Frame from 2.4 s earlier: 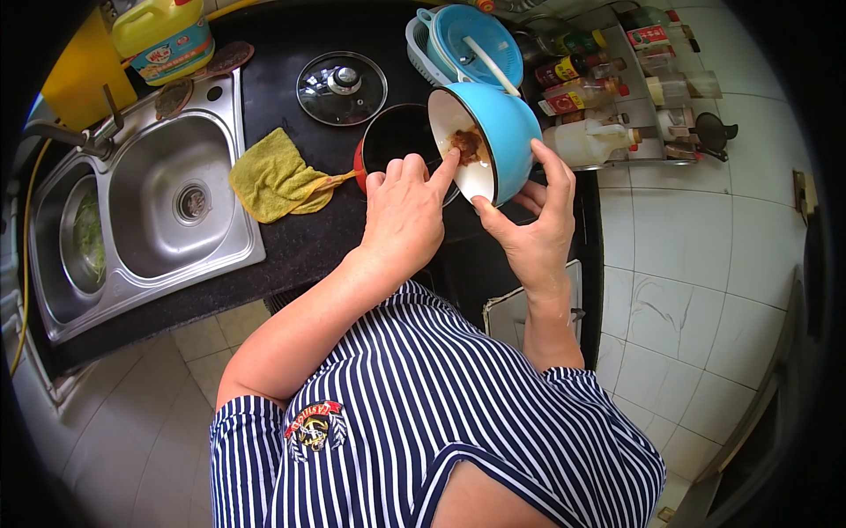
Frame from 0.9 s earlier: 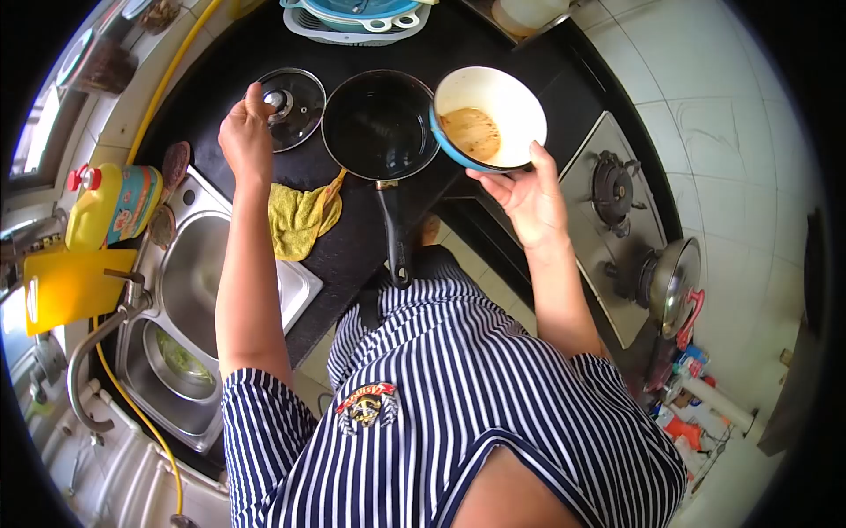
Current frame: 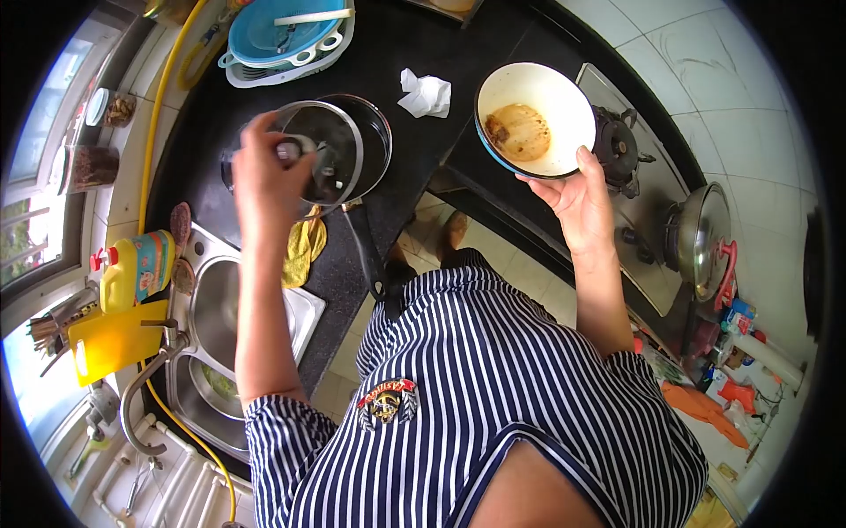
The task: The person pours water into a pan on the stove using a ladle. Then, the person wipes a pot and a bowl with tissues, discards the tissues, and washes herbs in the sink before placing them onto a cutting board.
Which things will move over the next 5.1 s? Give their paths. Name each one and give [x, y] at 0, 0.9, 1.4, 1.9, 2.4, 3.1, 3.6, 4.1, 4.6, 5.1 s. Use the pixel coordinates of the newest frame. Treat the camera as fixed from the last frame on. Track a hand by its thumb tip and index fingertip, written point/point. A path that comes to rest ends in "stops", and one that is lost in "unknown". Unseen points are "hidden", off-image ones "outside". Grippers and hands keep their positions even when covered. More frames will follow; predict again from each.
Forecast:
blue bowl with white interior: [534, 120] [552, 134] [622, 166] [637, 206] [630, 227] [605, 369] [617, 442] [661, 436] [696, 413] [738, 362]
glass lid with knob: [307, 154] [318, 153] [443, 99] [544, 26] [538, 13] [538, 13] [538, 13] [538, 13] [538, 13] hidden
red saucepan with black handle: [344, 148] [324, 160] [431, 111] [529, 37] [524, 26] [524, 26] [524, 26] [524, 26] [524, 26] hidden
crumpled white tissue: [424, 94] [424, 94] [424, 94] [424, 94] [452, 124] [484, 162] [578, 353] [657, 371] [709, 377] [717, 366]
left hand: [305, 157]/[274, 117] [362, 232]/[368, 230] [438, 214]/[434, 209] [536, 91]/[533, 89] [441, 63]/[433, 56] [473, 148]/[455, 140] [577, 335]/[573, 329] [656, 365]/[654, 360] [710, 372]/[708, 369] [719, 361]/[717, 360]
right hand: [583, 145]/[555, 131] [600, 165]/[580, 148] [658, 203]/[639, 182] [666, 240]/[647, 221] [659, 265]/[642, 241] [607, 403]/[603, 378] [609, 463]/[608, 448] [657, 450]/[655, 438] [694, 424]/[690, 417] [735, 368]/[737, 370]

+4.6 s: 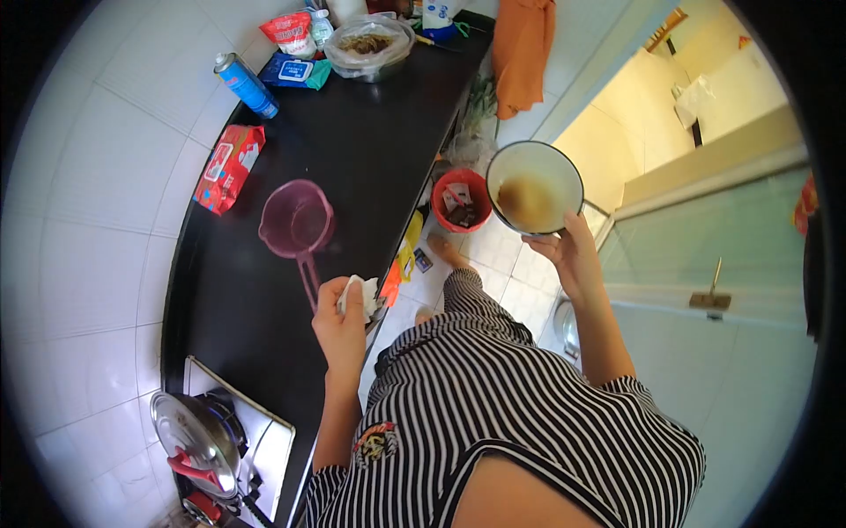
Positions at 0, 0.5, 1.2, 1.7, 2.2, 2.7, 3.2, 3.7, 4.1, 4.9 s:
blue bowl with white interior: [534, 189] [396, 5] [352, 6] [348, 10] [347, 16] [351, 22] [350, 15] [350, 3] [314, 31] [330, 43]
crumpled white tissue: [361, 298] [340, 235] [372, 254] [381, 252] [378, 228] [406, 165] [406, 165] [406, 165] [405, 166] [317, 25]
left hand: [354, 284]/[354, 284] [327, 232]/[330, 241] [350, 246]/[356, 255] [360, 240]/[366, 246] [358, 217]/[359, 219] [353, 133]/[328, 124] [298, 28]/[301, 34] outside [272, 15]/[287, 15] [294, 30]/[301, 41]
right hand: [566, 207]/[548, 200] [409, 12]/outside [379, 12]/outside [377, 14]/outside [373, 21]/outside [375, 25]/outside outside outside [418, 138]/[417, 143] [346, 15]/[341, 11]

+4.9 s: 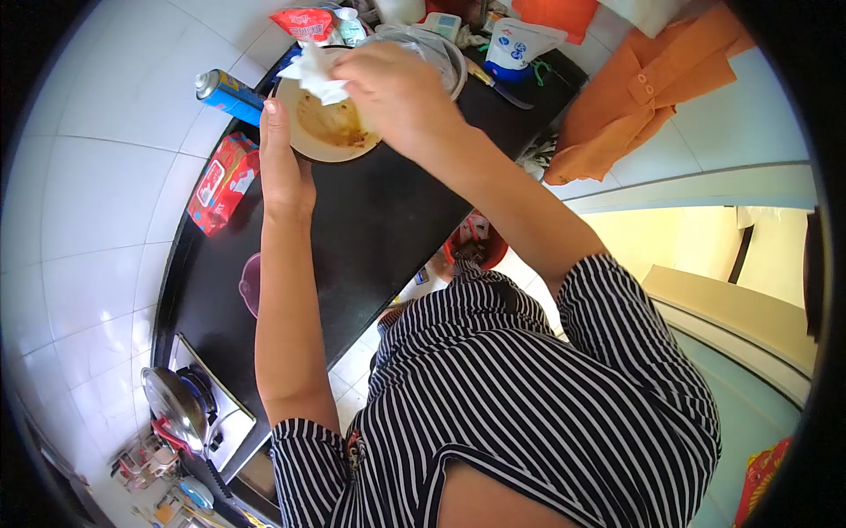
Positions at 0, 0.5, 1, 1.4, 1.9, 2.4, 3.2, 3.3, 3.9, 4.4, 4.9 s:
blue bowl with white interior: [328, 111] [351, 121] [367, 68] [389, 13] outside outside outside outside outside outside [337, 3]
crumpled white tissue: [315, 71] [326, 154] [343, 90] [358, 47] [363, 31] [371, 44] [395, 60] [399, 46] [375, 54] [397, 38] [400, 56]
left hand: [264, 102]/[292, 88] [284, 97]/[306, 90] [317, 35]/[324, 33] outside outside outside outside outside outside outside outside
right hand: [350, 83]/[344, 73] [339, 142]/[327, 143] [365, 68]/[359, 62] [379, 33]/[359, 31] [378, 14]/[355, 12] [387, 26]/[366, 25] [423, 55]/[407, 53] [423, 49]/[408, 44] [401, 53]/[382, 45] [408, 41]/[407, 39] [412, 52]/[401, 41]

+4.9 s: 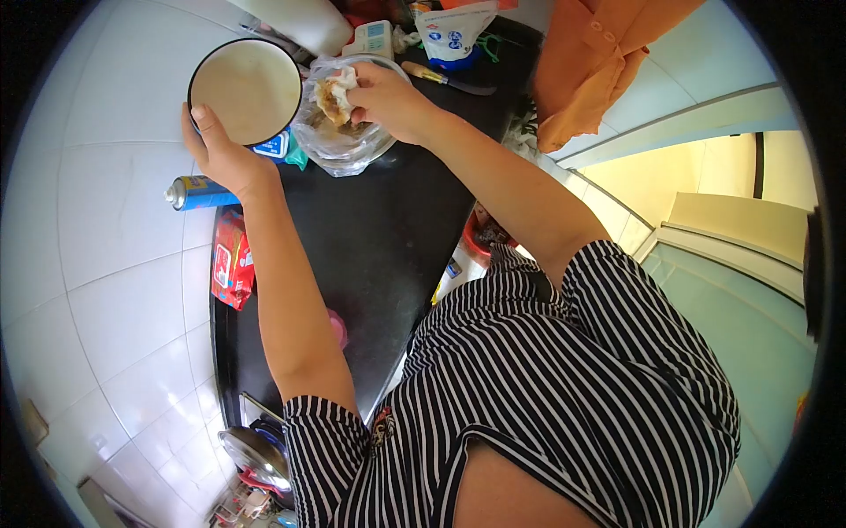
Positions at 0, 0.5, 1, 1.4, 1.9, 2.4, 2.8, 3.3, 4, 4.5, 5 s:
blue bowl with white interior: [245, 92] [263, 149] [285, 162] [288, 172] [307, 175] [322, 169] [344, 169] [339, 186] [342, 192] [368, 187] [363, 185]
crumpled white tissue: [337, 96] [317, 116] [331, 140] [330, 156] [312, 153] hidden hidden hidden hidden [326, 174] [313, 182]
left hand: [195, 108]/[193, 102] [212, 174]/[231, 156] [233, 184]/[249, 168] [235, 188]/[256, 172] [263, 182]/[258, 164] [278, 169]/[274, 150] [298, 176]/[291, 153] [293, 188]/[288, 165] [289, 203]/[281, 167] [305, 201]/[320, 168] [293, 200]/[317, 165]
right hand: [342, 95]/[328, 87] [331, 110]/[315, 99] [341, 128]/[333, 121] [348, 159]/[332, 156] [324, 165]/[318, 159] [353, 160]/[350, 156] [319, 170]/[321, 161] [348, 184]/[348, 177] [394, 199]/[392, 189] [343, 170]/[343, 159] [323, 185]/[316, 178]

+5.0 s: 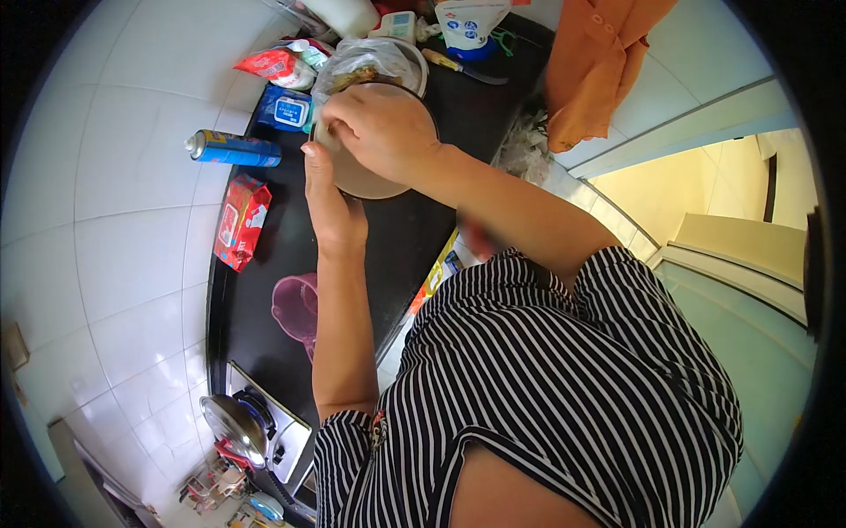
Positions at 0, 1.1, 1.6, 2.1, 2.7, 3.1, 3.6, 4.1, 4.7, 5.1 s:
blue bowl with white interior: [373, 143] [360, 133] [363, 155] [368, 143] [370, 147] [355, 143] [366, 151] [347, 141] [309, 160] [337, 171]
crumpled white tissue: [325, 132] [337, 205] [385, 127] [355, 123] [323, 120] [344, 208] [326, 93] [329, 127] [336, 182] [310, 122]
left hand: [305, 144]/[332, 122] [282, 146]/[329, 128] [302, 138]/[325, 122] [300, 136]/[326, 121] [299, 150]/[334, 132] [283, 145]/[321, 129] [303, 142]/[322, 125] [308, 130]/[304, 113] [282, 183]/[312, 149] [319, 184]/[350, 158]
right hand: [334, 136]/[329, 128] [350, 198]/[335, 188] [403, 118]/[399, 110] [347, 148]/[345, 141] [333, 128]/[336, 127] [360, 203]/[360, 193] [350, 103]/[342, 95] [375, 155]/[364, 142] [374, 199]/[347, 189] [327, 112]/[298, 109]

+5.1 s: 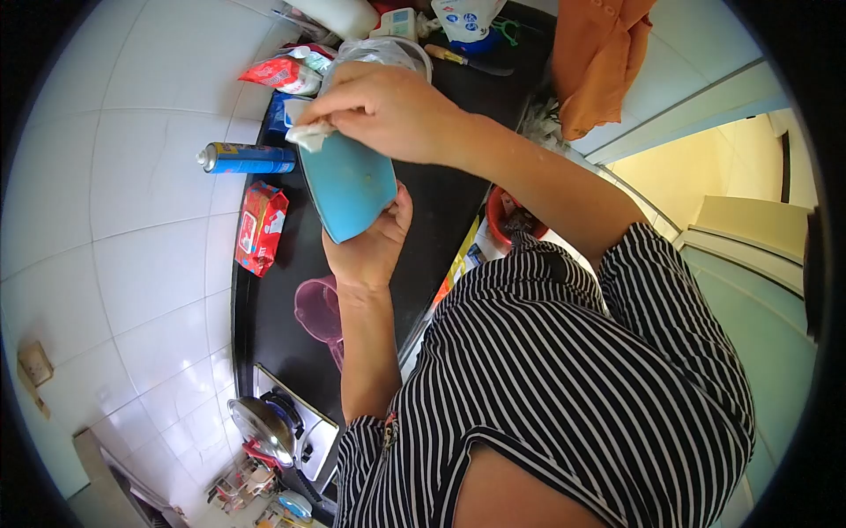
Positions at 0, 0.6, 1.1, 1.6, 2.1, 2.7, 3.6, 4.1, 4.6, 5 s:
blue bowl with white interior: [345, 177] [300, 177] [298, 198] [298, 220] [308, 207] [395, 206] [359, 193] [353, 223] [388, 274] [313, 312]
crumpled white tissue: [309, 133] [325, 217] [317, 197] [308, 175] [357, 128] [362, 88] [400, 138] [321, 242] [308, 224] [338, 248]
left hand: [328, 190]/[357, 163] [301, 199]/[324, 167] [314, 211]/[355, 183] [309, 202]/[346, 178] [316, 196]/[355, 167] [352, 205]/[367, 177] [345, 218]/[336, 209] [344, 240]/[307, 216] [353, 254]/[343, 230] [331, 263]/[322, 239]
right hand: [326, 121]/[296, 121] [355, 215]/[322, 228] [334, 209]/[306, 232] [341, 165]/[306, 174] [379, 135]/[357, 115] [388, 94]/[365, 84] [392, 164]/[398, 146] [358, 252]/[336, 251] [324, 202]/[315, 200] [341, 237]/[332, 234]

